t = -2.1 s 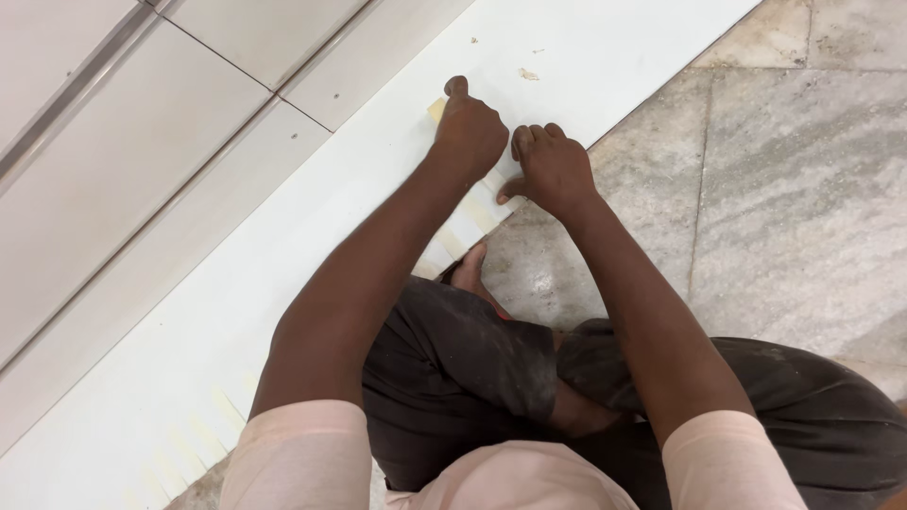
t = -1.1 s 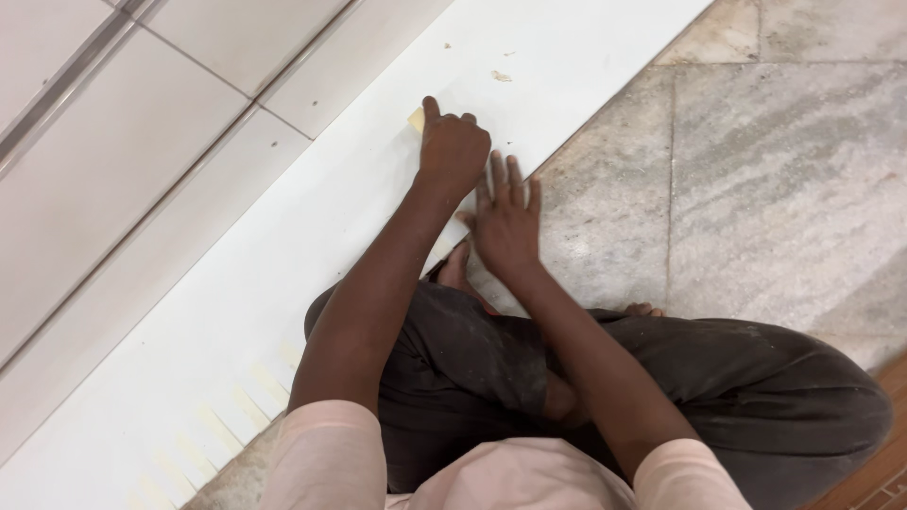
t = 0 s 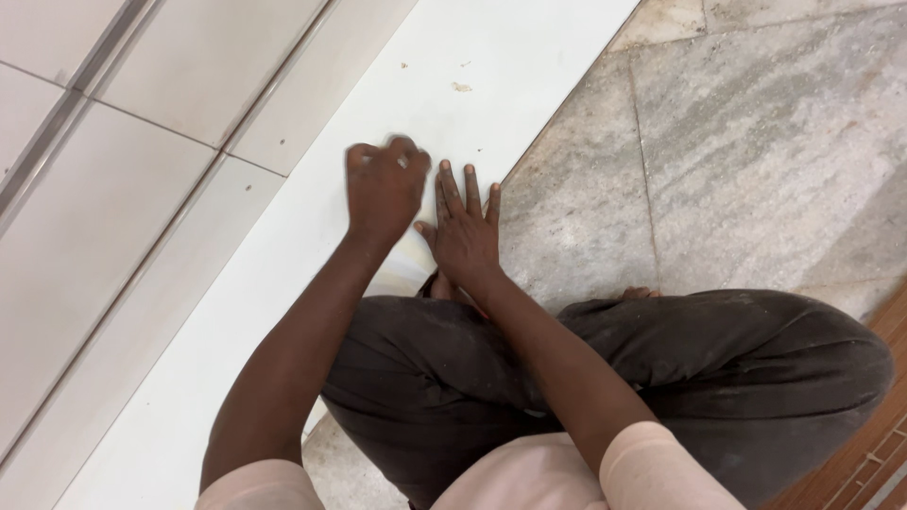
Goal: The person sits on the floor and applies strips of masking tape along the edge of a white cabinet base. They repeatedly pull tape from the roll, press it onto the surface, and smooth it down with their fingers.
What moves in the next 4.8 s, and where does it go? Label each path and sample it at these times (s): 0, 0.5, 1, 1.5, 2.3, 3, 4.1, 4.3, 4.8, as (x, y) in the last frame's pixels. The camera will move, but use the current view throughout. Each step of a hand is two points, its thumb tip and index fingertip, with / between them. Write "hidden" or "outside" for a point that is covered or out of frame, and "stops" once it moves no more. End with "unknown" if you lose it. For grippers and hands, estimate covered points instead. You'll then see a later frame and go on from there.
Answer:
roll of cream masking tape: (377, 164) (376, 144) (491, 200) (489, 177) (463, 153) (456, 149) (394, 118) stops
left hand: (414, 168)/(420, 164) (391, 154)/(370, 121) (513, 227)/(539, 154) (514, 199)/(513, 166) (502, 185)/(498, 187) (495, 182)/(489, 183) (441, 133)/(440, 143) (454, 151)/(449, 147) (450, 142)/(450, 141)
right hand: (416, 221)/(440, 174) (398, 225)/(393, 191) (527, 201)/(525, 185) (524, 187)/(522, 187) (506, 191)/(504, 187) (473, 228)/(505, 193) (471, 177)/(488, 150) (459, 159)/(478, 138) (451, 202)/(464, 153)

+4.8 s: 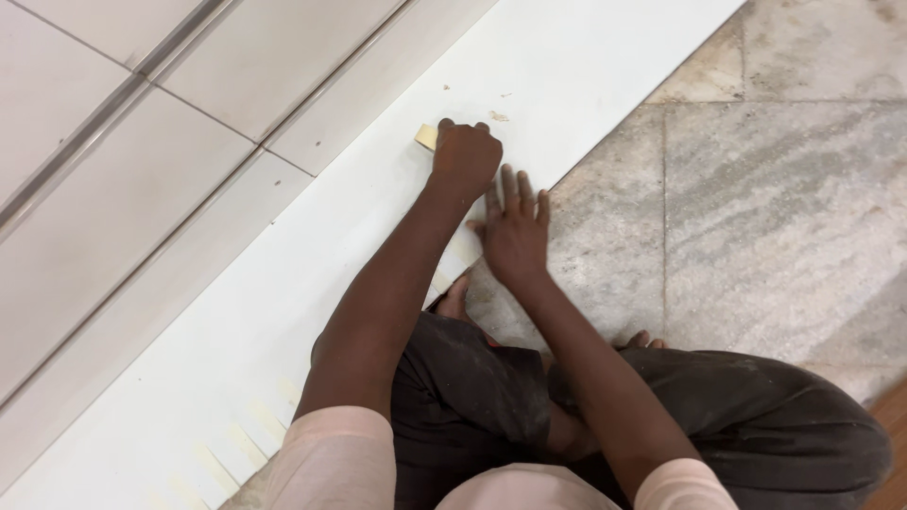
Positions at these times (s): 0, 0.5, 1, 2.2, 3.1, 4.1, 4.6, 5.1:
roll of cream masking tape: (432, 139) (433, 140) (436, 161) (555, 288) (655, 326) (630, 290) (582, 262) (543, 195)
left hand: (480, 165)/(481, 164) (490, 158)/(484, 160) (475, 189)/(479, 182) (560, 305)/(565, 262) (658, 345)/(683, 281) (624, 314)/(659, 254) (586, 292)/(614, 224) (562, 227)/(578, 185)
right hand: (472, 223)/(493, 178) (462, 217)/(491, 174) (460, 215)/(486, 183) (601, 297)/(599, 294) (657, 332)/(674, 300) (626, 284)/(619, 279) (610, 269)/(610, 255) (591, 219)/(591, 223)

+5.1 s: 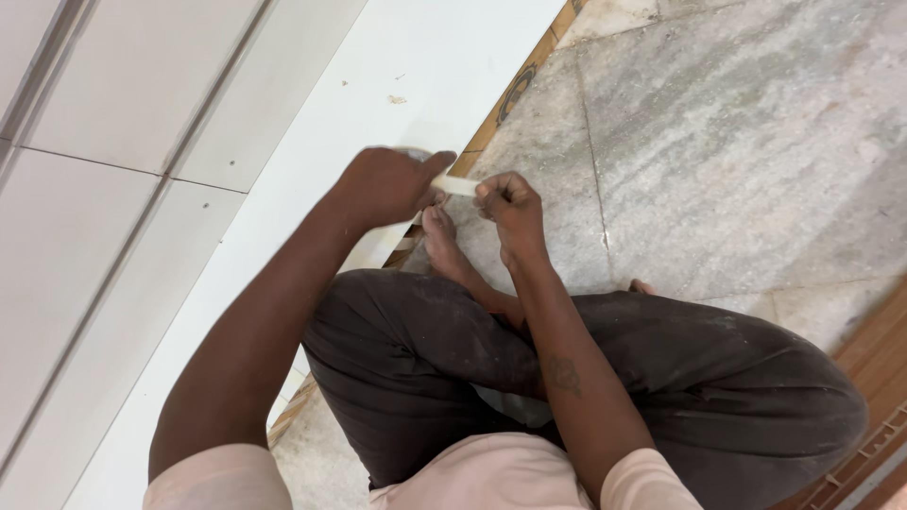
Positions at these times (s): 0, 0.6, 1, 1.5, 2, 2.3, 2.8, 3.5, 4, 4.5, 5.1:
roll of cream masking tape: (414, 173) (414, 113) (409, 120) (402, 121) (394, 119) (390, 115) (360, 100) (355, 94) (356, 100) (355, 103) (339, 142)
left hand: (439, 201)/(450, 156) (448, 150)/(443, 153) (447, 163)/(446, 160) (445, 158)/(442, 154) (436, 149)/(433, 150) (430, 143)/(429, 145) (407, 132)/(399, 128) (406, 110)/(404, 112) (406, 118)/(407, 120) (409, 121)/(405, 124) (374, 148)/(377, 133)
right hand: (480, 186)/(482, 190) (473, 169)/(472, 171) (466, 169)/(464, 172) (462, 168)/(465, 170) (435, 204)/(467, 162) (437, 206)/(466, 178) (456, 158)/(473, 136) (423, 155)/(437, 113) (414, 143)/(421, 98) (390, 173)/(413, 132) (386, 175)/(410, 127)

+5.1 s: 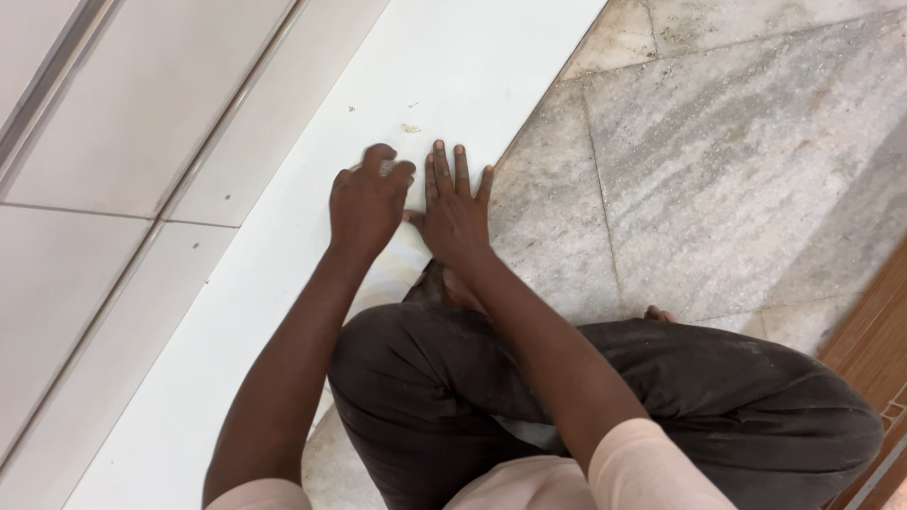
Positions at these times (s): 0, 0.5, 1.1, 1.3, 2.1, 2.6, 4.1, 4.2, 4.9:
roll of cream masking tape: (368, 180) (453, 200) (472, 154) (453, 122) (451, 119) (446, 115) (400, 99) stops
left hand: (405, 186)/(409, 171) (471, 222)/(481, 172) (503, 183)/(502, 157) (499, 154)/(499, 150) (494, 158)/(489, 156) (488, 149)/(484, 152) (456, 138)/(448, 129) (454, 126)/(449, 126) (457, 123)/(450, 124)
right hand: (408, 210)/(432, 159) (478, 201)/(478, 182) (529, 179)/(528, 177) (514, 168)/(513, 165) (505, 174)/(512, 158) (469, 207)/(504, 168) (463, 148)/(475, 104) (463, 118)/(473, 101) (437, 178)/(457, 137)

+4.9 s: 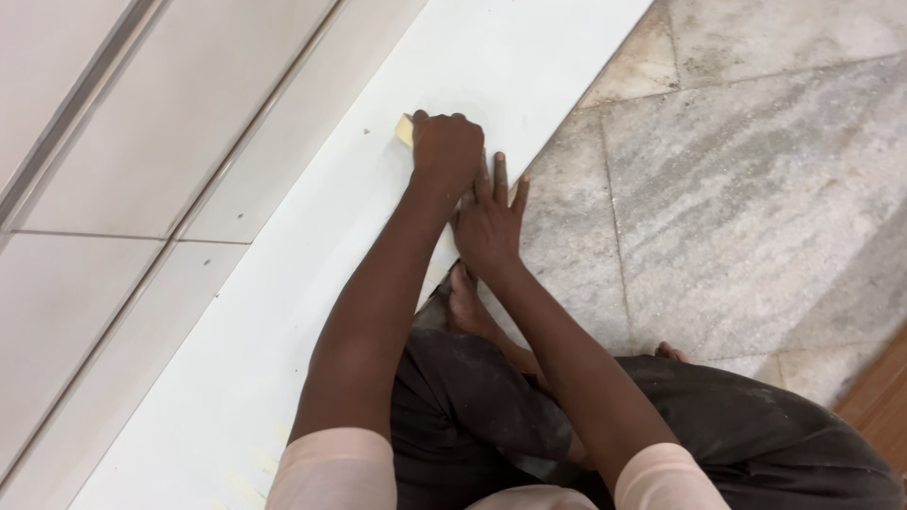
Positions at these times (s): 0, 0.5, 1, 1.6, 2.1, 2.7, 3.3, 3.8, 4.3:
roll of cream masking tape: (411, 132) (420, 142) (423, 140) (442, 167) (526, 247) (534, 235) (504, 125) (506, 117) (505, 116)
left hand: (471, 151)/(464, 151) (459, 169)/(461, 163) (461, 172)/(464, 166) (459, 174)/(456, 144) (553, 274)/(567, 235) (560, 259)/(559, 210) (538, 167)/(528, 171) stops
right hand: (448, 205)/(470, 165) (452, 202)/(469, 172) (447, 201)/(469, 172) (518, 169)/(541, 126) (556, 252)/(557, 235) (568, 236)/(564, 235) (541, 173)/(540, 168) (528, 170)/(533, 172) (529, 170)/(531, 172)

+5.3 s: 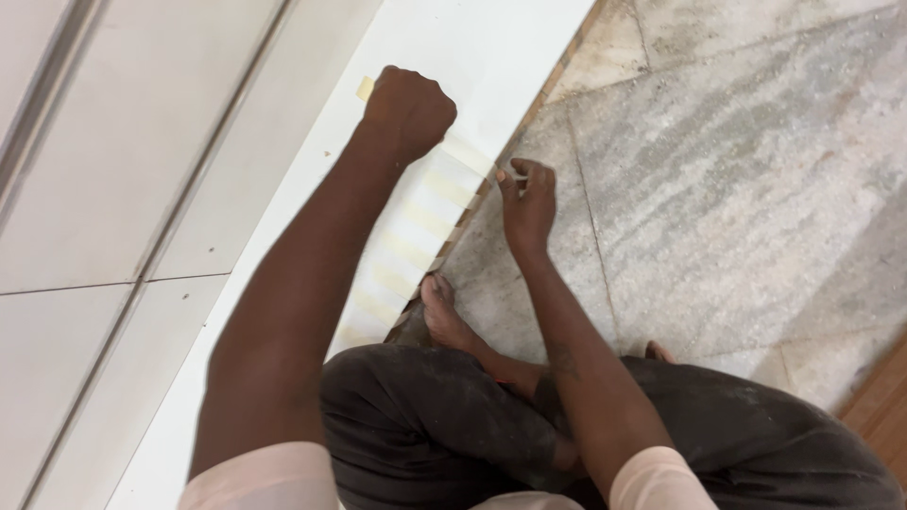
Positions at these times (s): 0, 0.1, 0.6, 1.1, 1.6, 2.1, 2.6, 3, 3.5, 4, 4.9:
roll of cream masking tape: (374, 92) (368, 95) (376, 103) (378, 106) (375, 111) (377, 129) (372, 206) (523, 333) outside outside outside
left hand: (426, 129)/(419, 131) (421, 129)/(416, 132) (429, 115)/(429, 119) (438, 138)/(433, 129) (433, 122)/(426, 124) (422, 150)/(423, 144) (391, 215)/(372, 178) (533, 370)/(494, 287) outside/(506, 461) (340, 488)/(349, 458) (577, 310)/(579, 306)
right hand: (499, 176)/(515, 164) (490, 167)/(513, 152) (469, 165)/(485, 129) (449, 131)/(462, 112) (416, 179)/(443, 133) (421, 174)/(439, 131) (444, 206)/(447, 161) (541, 341)/(529, 351) outside outside outside

